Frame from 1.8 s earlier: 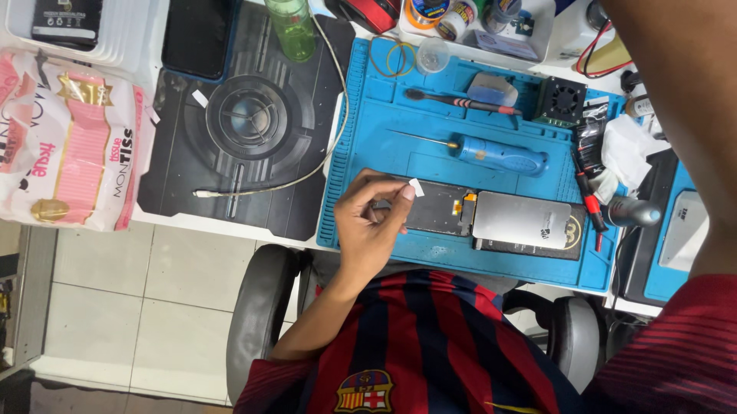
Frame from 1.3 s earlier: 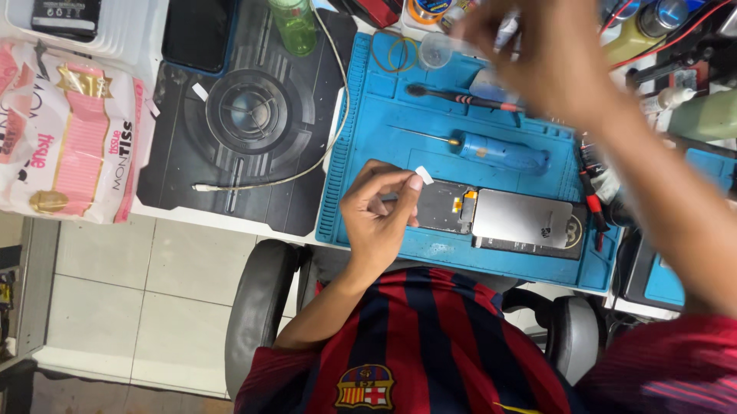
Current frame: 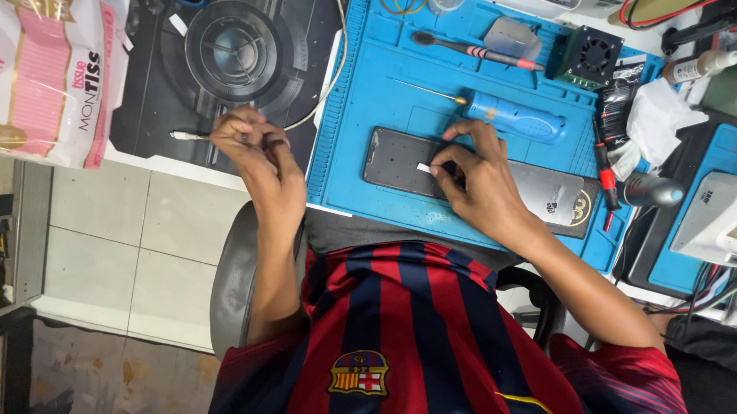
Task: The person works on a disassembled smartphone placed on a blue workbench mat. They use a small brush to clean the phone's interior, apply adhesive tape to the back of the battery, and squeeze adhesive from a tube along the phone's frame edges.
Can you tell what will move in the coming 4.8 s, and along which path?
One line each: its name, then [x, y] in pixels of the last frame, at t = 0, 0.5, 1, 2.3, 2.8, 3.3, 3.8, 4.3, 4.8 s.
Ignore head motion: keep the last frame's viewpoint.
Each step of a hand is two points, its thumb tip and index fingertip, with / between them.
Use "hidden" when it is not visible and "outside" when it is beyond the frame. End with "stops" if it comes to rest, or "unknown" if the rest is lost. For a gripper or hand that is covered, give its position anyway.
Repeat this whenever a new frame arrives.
small white tape strip: [424, 168] [426, 172] [426, 171] [428, 172] [430, 173] [429, 175] [432, 173] [440, 173] [440, 173]
left hand: [278, 130]/[259, 127] [332, 135]/[336, 125] [373, 165]/[381, 155] [411, 189]/[422, 176] [412, 196]/[427, 174] [411, 193]/[421, 172] [412, 196]/[420, 177] [334, 132]/[333, 121] [305, 85]/[315, 76]
right hand: [439, 177]/[440, 170] [441, 181]/[441, 174] [440, 181]/[441, 175] [437, 180]/[446, 167] [431, 206]/[434, 174] [422, 215]/[436, 180] [424, 208]/[440, 180] [595, 195]/[600, 203] [564, 214]/[576, 205]

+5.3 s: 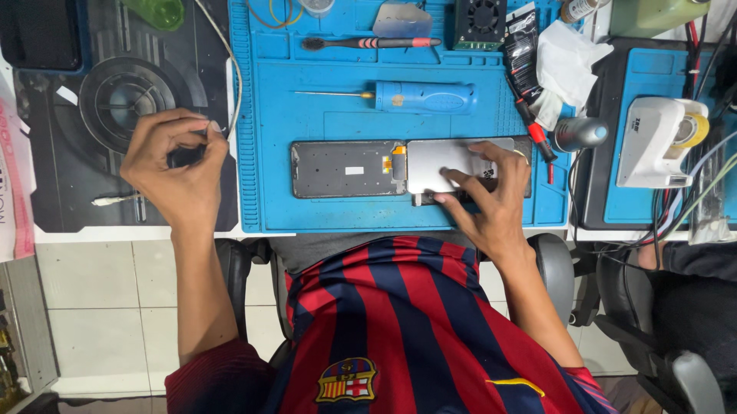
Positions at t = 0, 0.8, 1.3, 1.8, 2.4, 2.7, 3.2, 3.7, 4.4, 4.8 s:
left hand: [211, 130]/[207, 130] [213, 125]/[206, 130] [216, 132]/[207, 137] [211, 129]/[208, 144] [210, 119]/[206, 106] [215, 125]/[208, 126] [209, 117]/[202, 124] [207, 119]/[203, 114] [198, 115]/[200, 115] [206, 121]/[197, 136]
right hand: [434, 196]/[447, 165] [424, 197]/[444, 161] [434, 187]/[466, 149] [435, 186]/[459, 156] [422, 224]/[432, 188] [421, 220]/[432, 188] [414, 221]/[424, 175] [409, 233]/[414, 194] [467, 198]/[487, 170] [454, 220]/[466, 199]

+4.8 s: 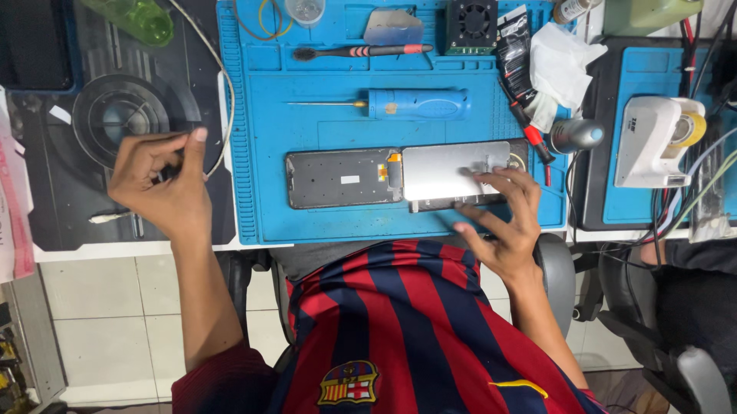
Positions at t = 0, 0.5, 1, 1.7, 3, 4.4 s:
black adhesive tube: [514, 56] [514, 56] [514, 56] [514, 56] [516, 51] [389, 131]
left hand: [195, 127]/[187, 142] [153, 128]/[172, 142] [164, 133]/[186, 169] [168, 136]/[170, 133] [218, 130]/[156, 78] [312, 167]/[296, 125]
right hand: [449, 219]/[460, 197] [395, 211]/[400, 164] [408, 214]/[416, 188] [492, 171]/[503, 175] [519, 95]/[555, 89] [332, 158]/[334, 134]

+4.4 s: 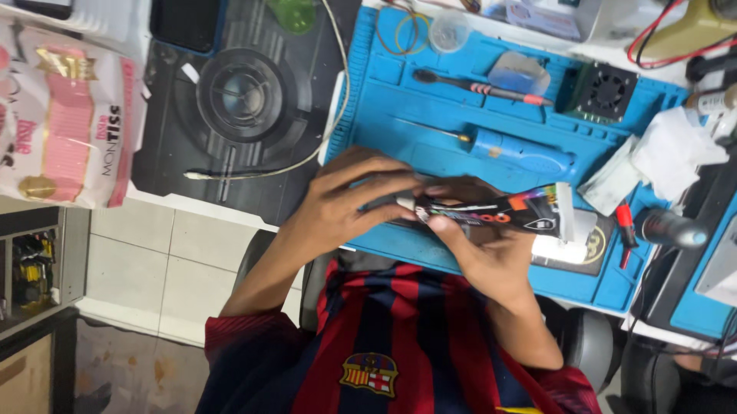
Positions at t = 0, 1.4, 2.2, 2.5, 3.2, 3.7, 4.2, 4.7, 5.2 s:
black adhesive tube: [501, 212] [500, 192] [430, 221] [427, 220] [458, 214] [429, 222] [472, 221] [478, 223] [476, 213]
white tube cap with pin: [405, 202] hidden [370, 135] [373, 118] [376, 78] stops
left hand: [410, 215]/[412, 178] [424, 194]/[422, 165] [372, 152]/[373, 142] [372, 193]/[375, 130] [376, 217]/[382, 140] [377, 216]/[382, 143] stops
right hand: [432, 214]/[441, 193] [451, 193]/[464, 174] [391, 215]/[402, 197] [395, 213]/[406, 200] [434, 213]/[450, 205] [400, 216]/[409, 206] [442, 219]/[462, 208] [458, 218]/[482, 207] [452, 206]/[458, 213]

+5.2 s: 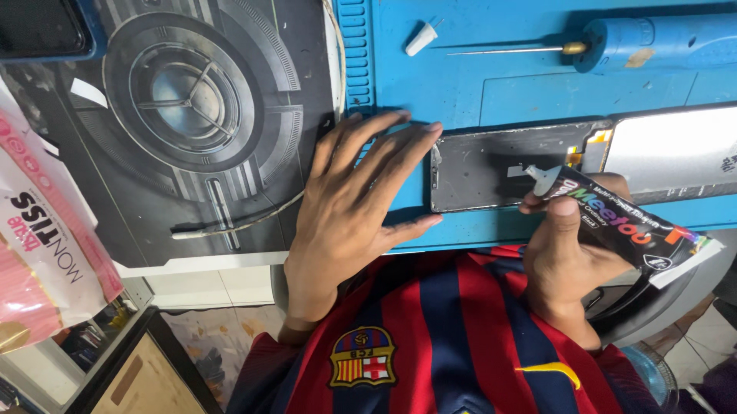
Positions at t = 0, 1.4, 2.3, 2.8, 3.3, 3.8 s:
black adhesive tube: [622, 225] [533, 242] [526, 238] [527, 239] [533, 243] [567, 245]
left hand: [440, 222]/[434, 130] [441, 226]/[434, 148] [441, 223]/[434, 147] [442, 221]/[434, 148] [440, 224]/[434, 149] [475, 288]/[460, 213]
right hand: [561, 199]/[563, 195] [471, 219]/[483, 200] [468, 217]/[471, 211] [474, 213]/[485, 197] [480, 230]/[487, 223] [622, 273]/[552, 220]

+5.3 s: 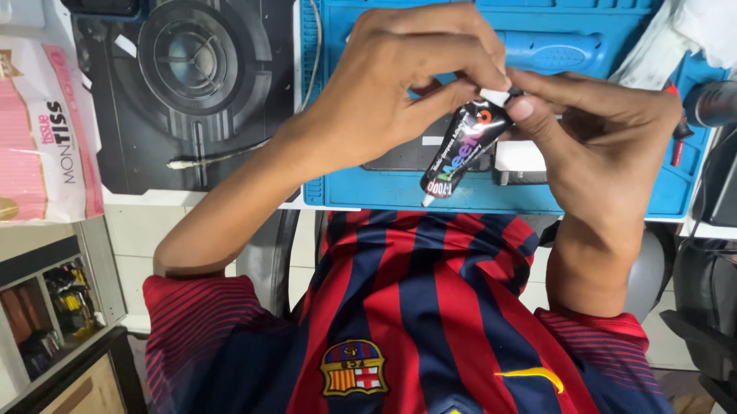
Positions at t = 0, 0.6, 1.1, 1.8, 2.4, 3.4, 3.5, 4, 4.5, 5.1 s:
black adhesive tube: [466, 144] [467, 124] [461, 120] [447, 138] [446, 160] [441, 173] [441, 171] [435, 169] stops
left hand: [487, 89]/[491, 78] [486, 82]/[470, 70] [493, 78]/[488, 67] [475, 108]/[485, 92] [363, 125]/[365, 94] [376, 184]/[378, 105] [375, 185]/[379, 106] unknown
right hand: [518, 101]/[526, 73] [504, 82]/[512, 66] [510, 80]/[508, 62] [475, 122]/[470, 96] [450, 162]/[449, 152] [450, 172]/[448, 155] [446, 171]/[447, 155] [441, 167]/[440, 155] stops

